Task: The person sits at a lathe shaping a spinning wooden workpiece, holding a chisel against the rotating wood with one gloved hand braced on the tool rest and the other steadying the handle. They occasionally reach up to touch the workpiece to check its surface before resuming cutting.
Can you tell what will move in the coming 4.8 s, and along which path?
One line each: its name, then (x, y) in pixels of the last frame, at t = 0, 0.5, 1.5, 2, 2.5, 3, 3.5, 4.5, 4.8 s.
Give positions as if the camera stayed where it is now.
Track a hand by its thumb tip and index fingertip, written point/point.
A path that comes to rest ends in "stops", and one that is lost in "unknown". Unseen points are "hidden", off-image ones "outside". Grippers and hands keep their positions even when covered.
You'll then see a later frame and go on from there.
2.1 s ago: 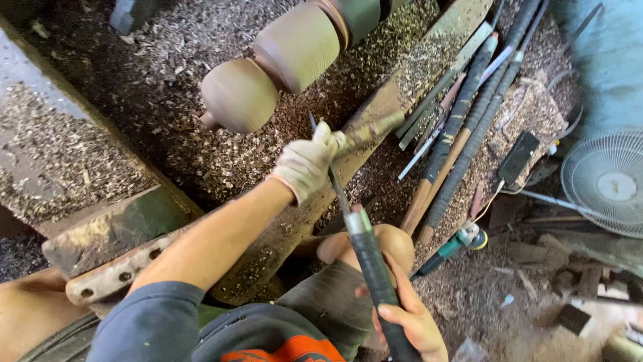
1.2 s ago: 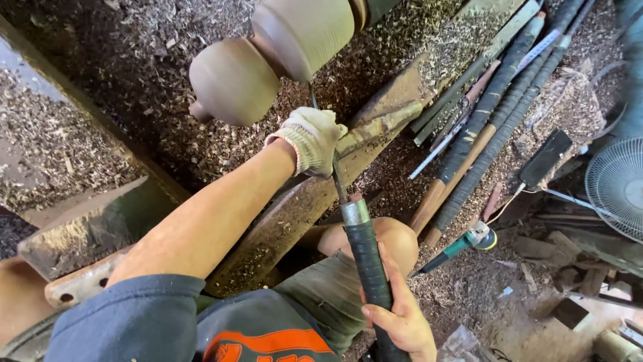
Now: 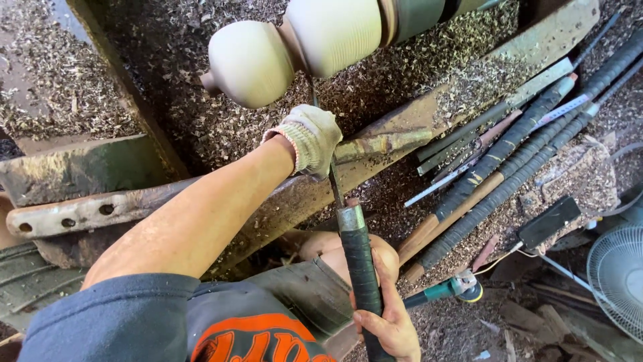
long chisel with black-wrapped handle: (351, 219) (347, 221) (325, 224) (345, 221) (346, 220) (345, 216) (348, 217) (353, 213) (391, 249)
left hand: (314, 170)/(307, 153) (309, 172)/(308, 154) (295, 171)/(295, 151) (306, 174)/(303, 154) (309, 174)/(307, 150) (313, 175)/(311, 145) (313, 178)/(311, 144) (319, 181)/(327, 138) (293, 114)/(302, 101)
right hand: (358, 315)/(376, 253) (348, 322)/(371, 258) (315, 326)/(346, 265) (347, 322)/(372, 259) (350, 321)/(373, 257) (349, 318)/(373, 251) (358, 318)/(379, 254) (366, 313)/(382, 244) (403, 321)/(418, 283)

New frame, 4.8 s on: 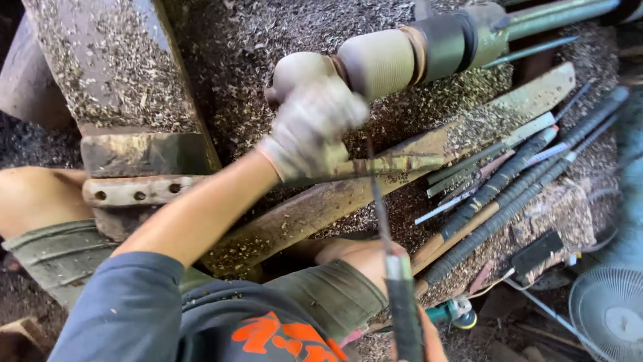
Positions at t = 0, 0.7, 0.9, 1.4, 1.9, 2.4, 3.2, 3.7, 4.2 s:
long chisel with black-wrapped handle: (397, 266) (379, 286) (377, 272) (375, 273) (386, 250) (382, 226) (364, 232) (361, 231) (372, 227)
wooden tool rest bar with holes: (286, 177) (286, 177) (264, 176) (257, 179) (242, 192) (237, 190) stops
left hand: (340, 134)/(352, 125) (301, 136)/(268, 76) (278, 196)/(262, 159) (271, 201)/(265, 159) (355, 176)/(344, 169) (345, 178)/(349, 157) (343, 175)/(349, 162) (345, 169)/(352, 156) (342, 173)/(344, 161)
right hand: (403, 335)/(419, 302) (386, 360)/(390, 312) (386, 342)/(395, 296) (383, 353)/(397, 293) (414, 325)/(409, 265) (410, 301)/(402, 236) (374, 314)/(376, 258) (370, 314)/(374, 258) (395, 307)/(390, 251)

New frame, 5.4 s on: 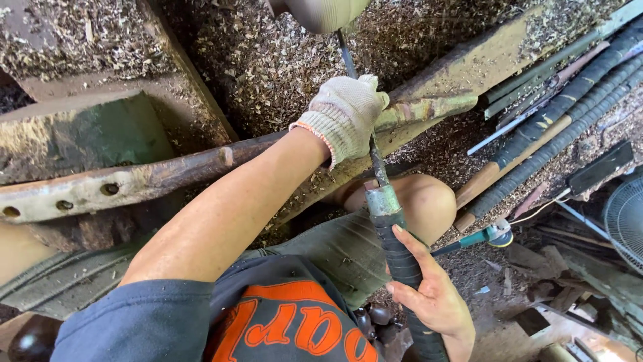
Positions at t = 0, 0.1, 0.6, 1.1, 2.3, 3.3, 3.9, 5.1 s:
long chisel with black-wrapped handle: (382, 201) (380, 203) (391, 211) (457, 180) (428, 188) (477, 162) (468, 168) (468, 167)
left hand: (363, 141)/(370, 111) (361, 140)/(370, 112) (369, 101)/(392, 76) (398, 110)/(400, 81) (392, 115)/(398, 87) (399, 97)/(405, 72) (404, 99)/(408, 70) (402, 89)/(406, 67)
right hand: (390, 291)/(395, 231) (385, 293)/(393, 233) (403, 296)/(406, 241) (503, 269)/(483, 212) (452, 272)/(445, 219) (530, 243)/(501, 186) (514, 249)/(495, 195) (513, 249)/(493, 197)

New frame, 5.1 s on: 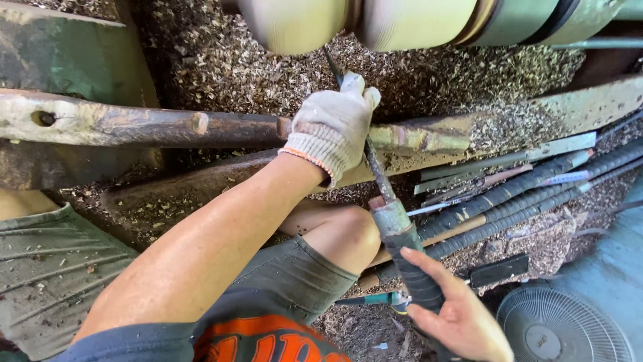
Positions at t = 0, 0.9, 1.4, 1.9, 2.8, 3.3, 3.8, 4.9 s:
long chisel with black-wrapped handle: (392, 218) (378, 219) (392, 215) (393, 211) (377, 220) (371, 250) (334, 273) (301, 258)
wooden tool rest bar with holes: (217, 128) (217, 128) (217, 128) (217, 128) (217, 128) (217, 128) (217, 128) (192, 71)
left hand: (354, 121)/(363, 101) (355, 117)/(365, 95) (355, 119)/(362, 104) (352, 125)/(359, 104) (352, 122)/(366, 102) (331, 97)/(377, 50) (339, 53)/outside (278, 136)/(318, 118)
right hand: (411, 313)/(406, 255) (387, 311)/(392, 257) (412, 306)/(408, 249) (415, 304)/(410, 249) (383, 310)/(385, 258) (373, 342)/(380, 289) (340, 330)/(329, 314) (297, 344)/(298, 296)

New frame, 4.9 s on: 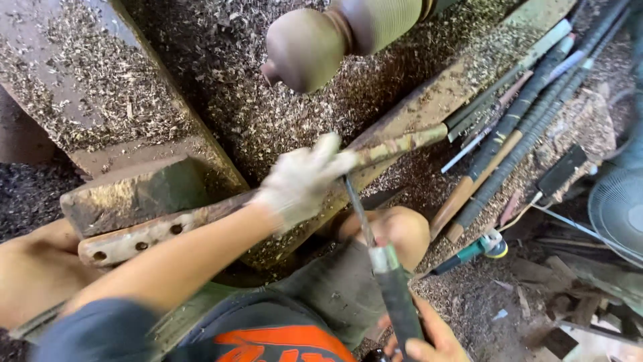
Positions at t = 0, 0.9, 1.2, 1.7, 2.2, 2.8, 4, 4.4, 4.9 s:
long chisel with black-wrapped handle: (384, 259) (365, 240) (369, 239) (375, 237) (377, 240) (368, 244) (379, 251) (353, 273) (346, 265)
wooden tool rest bar with holes: (263, 197) (294, 176) (294, 176) (294, 176) (294, 176) (294, 176) (283, 188) (300, 190) (294, 211)
left hand: (322, 182)/(344, 157) (340, 187)/(344, 159) (340, 188)/(346, 160) (339, 186)/(338, 166) (339, 188)/(338, 168) (347, 181)/(352, 159) (354, 163)/(347, 158) (341, 179)/(335, 178) (328, 192)/(342, 172)
right hand: (410, 330)/(396, 291) (364, 324)/(382, 261) (373, 321)/(387, 262) (389, 320)/(394, 255) (389, 323)/(396, 261) (368, 328)/(385, 269) (395, 339)/(402, 277) (375, 316)/(360, 313) (334, 360)/(355, 303)

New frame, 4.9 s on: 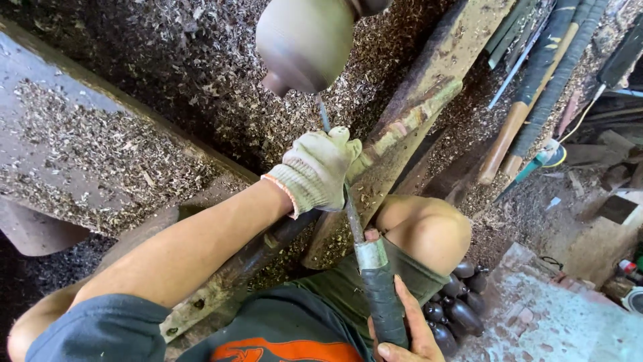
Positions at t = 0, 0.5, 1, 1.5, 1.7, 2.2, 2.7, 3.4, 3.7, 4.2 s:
long chisel with black-wrapped handle: (371, 254) (377, 251) (383, 250) (379, 255) (377, 259) (383, 253) (388, 249) (388, 241) stops
left hand: (330, 185)/(339, 158) (335, 189)/(342, 158) (338, 191)/(344, 161) (339, 191)/(344, 158) (338, 188)/(347, 158) (341, 192)/(344, 159) (340, 190)/(343, 160) (339, 192)/(348, 140) (340, 186)/(354, 141) (341, 199)/(343, 153)
right hand: (381, 349)/(395, 282) (389, 341)/(401, 275) (403, 333)/(409, 271) (391, 349)/(405, 284) (388, 349)/(405, 288) (401, 342)/(408, 277) (411, 334)/(412, 268) (424, 332)/(416, 260) (421, 331)/(411, 259) (426, 322)/(408, 250)

